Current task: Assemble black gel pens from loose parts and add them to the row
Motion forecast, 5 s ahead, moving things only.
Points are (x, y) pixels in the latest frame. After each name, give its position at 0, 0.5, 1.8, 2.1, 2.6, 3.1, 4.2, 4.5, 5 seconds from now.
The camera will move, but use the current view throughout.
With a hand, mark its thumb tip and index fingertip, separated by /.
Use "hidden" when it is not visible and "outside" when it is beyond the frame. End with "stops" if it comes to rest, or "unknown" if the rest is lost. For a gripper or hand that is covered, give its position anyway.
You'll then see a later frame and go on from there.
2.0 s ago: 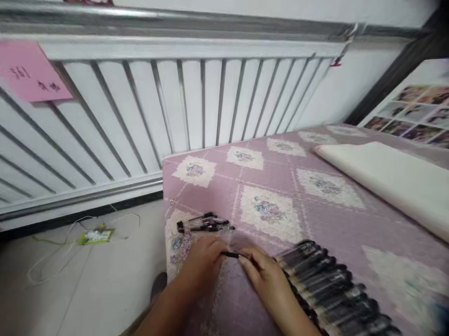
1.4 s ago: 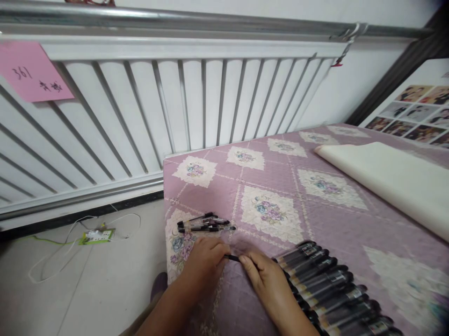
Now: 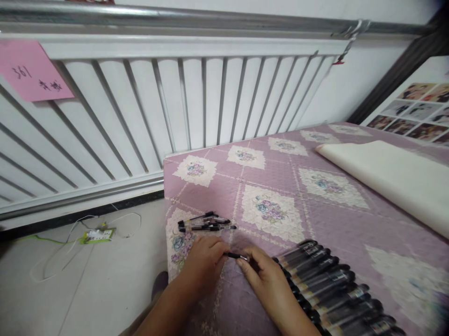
black gel pen with clear barrel: (230, 255) hidden (237, 261) (237, 247) (238, 247) (245, 244) (285, 265) (334, 281) (343, 297)
clear pen cap with black clip: (226, 228) (226, 231) (251, 248) (272, 245) (268, 245) hidden (310, 250) (367, 268) (373, 278)
left hand: (223, 255)/(231, 253) (219, 235)/(224, 234) (241, 252)/(250, 246) (230, 249)/(235, 246) (232, 250)/(237, 249) (233, 249)/(236, 241) (242, 258)/(245, 252) stops
right hand: (239, 256)/(239, 261) (245, 251)/(240, 254) (248, 244)/(244, 238) (272, 238)/(269, 232) (265, 239)/(262, 233) unknown

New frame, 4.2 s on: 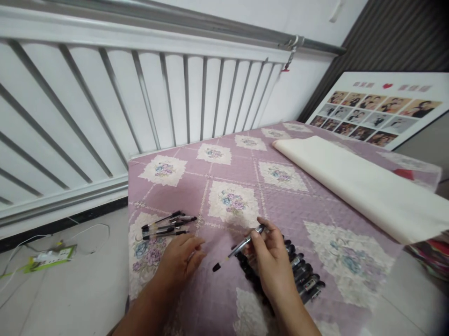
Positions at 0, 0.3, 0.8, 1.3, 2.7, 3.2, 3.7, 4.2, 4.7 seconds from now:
black gel pen with clear barrel: (239, 248) (276, 254) (283, 265) (278, 269) hidden hidden hidden hidden hidden
black gel pen with clear barrel: (165, 235) (165, 235) (165, 235) (165, 235) (174, 233) (178, 238) (184, 241) (183, 247) (186, 247)
clear pen cap with black clip: (257, 231) (296, 237) (302, 245) (294, 253) hidden hidden hidden hidden hidden
left hand: (201, 249)/(206, 243) (203, 249)/(207, 244) (202, 247)/(207, 245) (203, 247)/(207, 245) (167, 232)/(168, 230) (175, 229)/(177, 228) (184, 235)/(186, 239) (180, 234)/(188, 227) (187, 250)/(188, 247)
right hand: (253, 227)/(256, 219) (291, 233)/(294, 225) (295, 240)/(297, 231) (294, 244)/(293, 237) (204, 258)/(196, 255) (201, 258)/(194, 257) (203, 258)/(195, 258) (203, 253)/(195, 253) (200, 256)/(193, 243)

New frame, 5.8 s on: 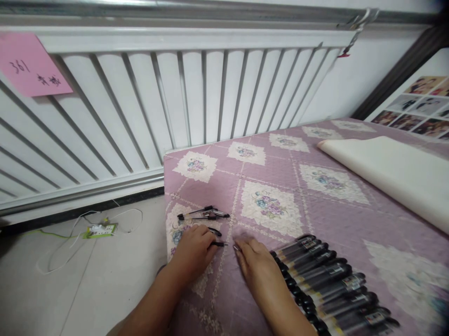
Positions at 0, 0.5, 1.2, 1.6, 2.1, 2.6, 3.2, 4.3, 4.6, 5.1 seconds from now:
black gel pen with clear barrel: (215, 244) (220, 238) (225, 243) (226, 245) (227, 246) (228, 247) (226, 248) stops
small silver pen tip cone: (235, 246) (241, 249) (247, 243) (243, 244) (241, 246) (240, 247) (238, 250) hidden hidden (243, 253)
left hand: (215, 245)/(214, 246) (218, 240)/(220, 241) (223, 246)/(226, 245) (224, 246)/(227, 247) (224, 247)/(227, 250) (223, 248)/(227, 250) (222, 249)/(225, 250) stops
right hand: (238, 250)/(233, 240) (242, 250)/(237, 249) (246, 241)/(245, 238) (243, 244)/(240, 240) (242, 244)/(239, 242) (242, 249)/(237, 246) (240, 250)/(235, 250) (238, 252)/(235, 255) stops

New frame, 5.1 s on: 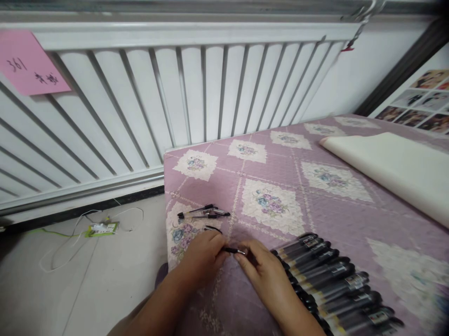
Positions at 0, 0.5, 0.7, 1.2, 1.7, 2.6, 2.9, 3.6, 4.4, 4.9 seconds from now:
black gel pen with clear barrel: (229, 249) (207, 225) (210, 230) (228, 243) (227, 239) (229, 239) (232, 243) (234, 246) (242, 245) (282, 255)
clear pen cap with black clip: (214, 229) (214, 229) (217, 230) (242, 242) (262, 236) (260, 239) (254, 241) (248, 246) (263, 247) (316, 251)
left hand: (223, 251)/(226, 252) (206, 227)/(211, 223) (208, 232)/(214, 229) (228, 244)/(237, 239) (226, 241)/(232, 236) (223, 242)/(229, 241) (224, 244)/(229, 244) (232, 244)/(232, 242) (226, 243)/(228, 241) (226, 246)/(229, 232)
right hand: (238, 251)/(237, 252) (238, 251)/(234, 252) (237, 253)/(232, 255) (242, 244)/(238, 237) (263, 237)/(260, 228) (257, 236)/(256, 232) (249, 240)/(248, 235) (242, 244)/(241, 242) (257, 242)/(255, 239) (314, 248)/(313, 235)

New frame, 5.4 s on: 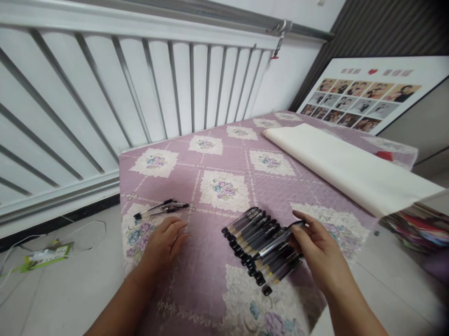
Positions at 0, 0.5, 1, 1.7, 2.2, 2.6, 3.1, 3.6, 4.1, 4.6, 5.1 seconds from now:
black gel pen with clear barrel: (277, 241) (274, 251) (266, 250) hidden hidden hidden hidden hidden hidden hidden hidden
black gel pen with clear barrel: (156, 213) (156, 213) (156, 213) (165, 209) (169, 210) (177, 221) (177, 228) (163, 217) (177, 218) (177, 222) (178, 223)
clear pen cap with black clip: (295, 228) (290, 235) (280, 233) hidden hidden hidden hidden hidden hidden hidden hidden
left hand: (183, 232)/(187, 224) (184, 233)/(189, 225) (186, 231)/(191, 226) (162, 213)/(164, 208) (167, 212)/(169, 207) (177, 223)/(178, 221) (171, 229)/(174, 230) (162, 218)/(166, 218) (174, 220)/(182, 215) (176, 224)/(182, 222) (176, 225)/(184, 224)
right hand: (290, 223)/(289, 212) (283, 231)/(283, 223) (282, 229)/(283, 225) (194, 256)/(186, 256) (188, 257)/(179, 258) (189, 251)/(181, 252) (198, 225)/(192, 225) (188, 236)/(181, 225) (192, 223)/(191, 223) (197, 214)/(199, 213) (192, 218)/(193, 215)

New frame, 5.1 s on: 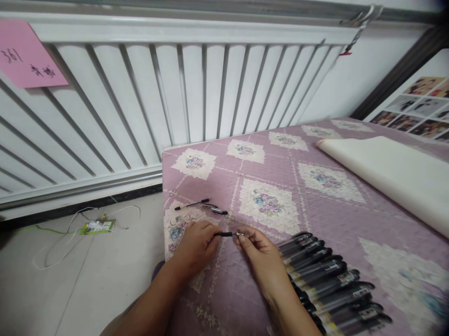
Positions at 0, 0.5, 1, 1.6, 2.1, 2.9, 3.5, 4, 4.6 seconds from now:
right hand: (238, 234)/(236, 229) (237, 235)/(235, 231) (237, 239)/(233, 235) (235, 240)/(231, 237) (237, 237)/(235, 245) (235, 238)/(234, 247) (236, 237)/(234, 243) (241, 234)/(245, 251) (243, 235)/(241, 245)

